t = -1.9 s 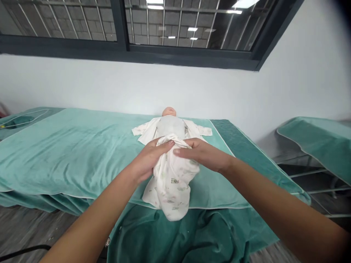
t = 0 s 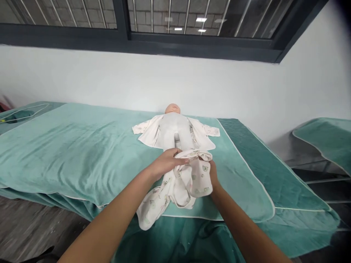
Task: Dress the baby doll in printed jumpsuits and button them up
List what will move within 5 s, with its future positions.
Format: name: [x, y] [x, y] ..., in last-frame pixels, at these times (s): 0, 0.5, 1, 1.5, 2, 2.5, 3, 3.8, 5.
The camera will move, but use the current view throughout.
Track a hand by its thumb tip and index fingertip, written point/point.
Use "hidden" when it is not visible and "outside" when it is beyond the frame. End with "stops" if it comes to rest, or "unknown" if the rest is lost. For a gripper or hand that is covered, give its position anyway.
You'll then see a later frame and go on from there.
white printed baby pants: [180, 180] [178, 152] [180, 152] [180, 150] [180, 147] [180, 150] stops
left hand: [192, 160]/[187, 159] [182, 129]/[180, 124] [178, 133]/[175, 129] [177, 134]/[174, 131] [177, 137]/[175, 136] [177, 136]/[175, 134] [174, 134]/[175, 134] [178, 137]/[176, 135] [174, 133]/[172, 136]
right hand: [195, 157]/[194, 157] [194, 133]/[191, 130] [191, 129]/[190, 128] [177, 136]/[176, 137] [186, 127]/[183, 126] unknown

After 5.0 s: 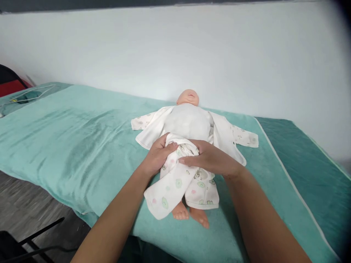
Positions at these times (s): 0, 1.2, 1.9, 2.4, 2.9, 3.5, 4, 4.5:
white printed baby pants: [183, 175] [207, 216] [192, 205] [186, 197] [181, 183] [183, 193] [182, 200] [181, 199]
left hand: [180, 143]/[178, 144] [189, 226]/[191, 221] [161, 200]/[161, 205] [156, 169]/[156, 169] [161, 145]/[163, 142] [170, 205]/[181, 207] [161, 208]/[167, 200] [164, 210]/[170, 205]
right hand: [181, 158]/[177, 152] [189, 172]/[183, 171] [182, 174]/[189, 173] [180, 178]/[182, 171] [178, 171]/[178, 166] [180, 168]/[174, 160] [186, 188]/[185, 178] [183, 193]/[177, 178]

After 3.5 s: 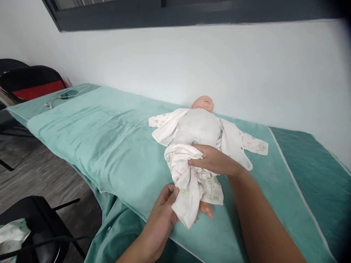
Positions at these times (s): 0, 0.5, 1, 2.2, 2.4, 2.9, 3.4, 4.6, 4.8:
white printed baby pants: [189, 180] [187, 185] [187, 185] [189, 180] [190, 178] [188, 167] [191, 167] [193, 167] [193, 165]
left hand: [178, 184]/[186, 191] [170, 188]/[175, 183] [172, 193]/[177, 188] [174, 173]/[169, 179] [169, 163]/[167, 170] [170, 146]/[168, 148] [171, 141]/[172, 142] [187, 137]/[186, 137] [182, 129]/[182, 125]
right hand: [188, 160]/[183, 154] [192, 175]/[192, 169] [189, 178]/[185, 168] [190, 162]/[192, 159] [193, 154]/[197, 154] [193, 144]/[196, 145] [210, 141]/[208, 139] [206, 143]/[208, 140] [210, 143]/[218, 146]

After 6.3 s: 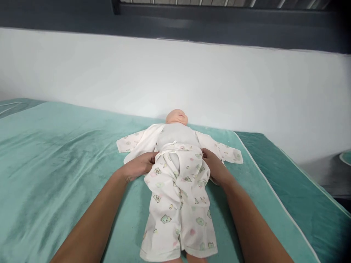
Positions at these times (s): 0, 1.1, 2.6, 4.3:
white printed baby pants: [179, 197] [177, 198] [174, 192] [175, 185]
left hand: [160, 172]/[162, 168] [157, 153]/[156, 153] [165, 136]/[162, 138] unknown
right hand: [194, 158]/[194, 155] [195, 163]/[195, 155] [189, 142]/[191, 144] [190, 160]/[186, 153]

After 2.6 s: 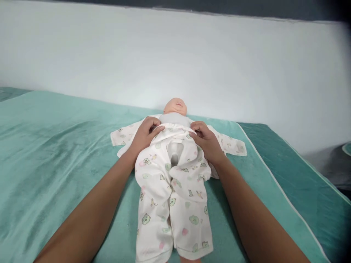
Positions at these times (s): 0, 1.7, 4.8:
white printed baby pants: [173, 186] [174, 178] [177, 182]
right hand: [190, 132]/[192, 135] [191, 152]/[187, 145] [190, 142]/[188, 139]

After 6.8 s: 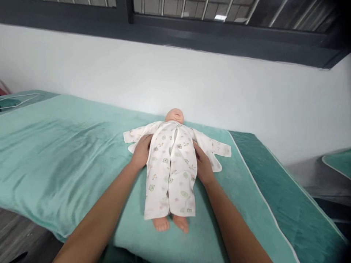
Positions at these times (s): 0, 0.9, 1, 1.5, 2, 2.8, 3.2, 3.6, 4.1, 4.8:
white printed baby pants: [171, 167] [169, 173] [169, 178] [170, 171] [169, 176] [177, 169] [172, 167] [171, 169] [169, 172] [169, 175]
white printed baby shirt: [205, 145] [205, 145] [205, 145] [205, 145] [205, 145] [205, 145] [205, 145] [205, 145] [205, 145] [203, 152]
left hand: [155, 145]/[158, 136] [139, 166]/[147, 165] [139, 166]/[146, 164] [142, 162]/[148, 157] [149, 162]/[154, 157] [159, 162]/[162, 158] [163, 164]/[165, 155] [161, 158]/[163, 153] [151, 164]/[155, 167] [136, 149]/[136, 142]
right hand: [190, 151]/[189, 140] [163, 219]/[154, 219] [158, 232]/[149, 236] [186, 215]/[182, 207] [195, 227]/[191, 230] [185, 169]/[181, 162] [182, 165]/[178, 158] [179, 171]/[177, 166] [192, 178]/[186, 183] [210, 158]/[212, 159]

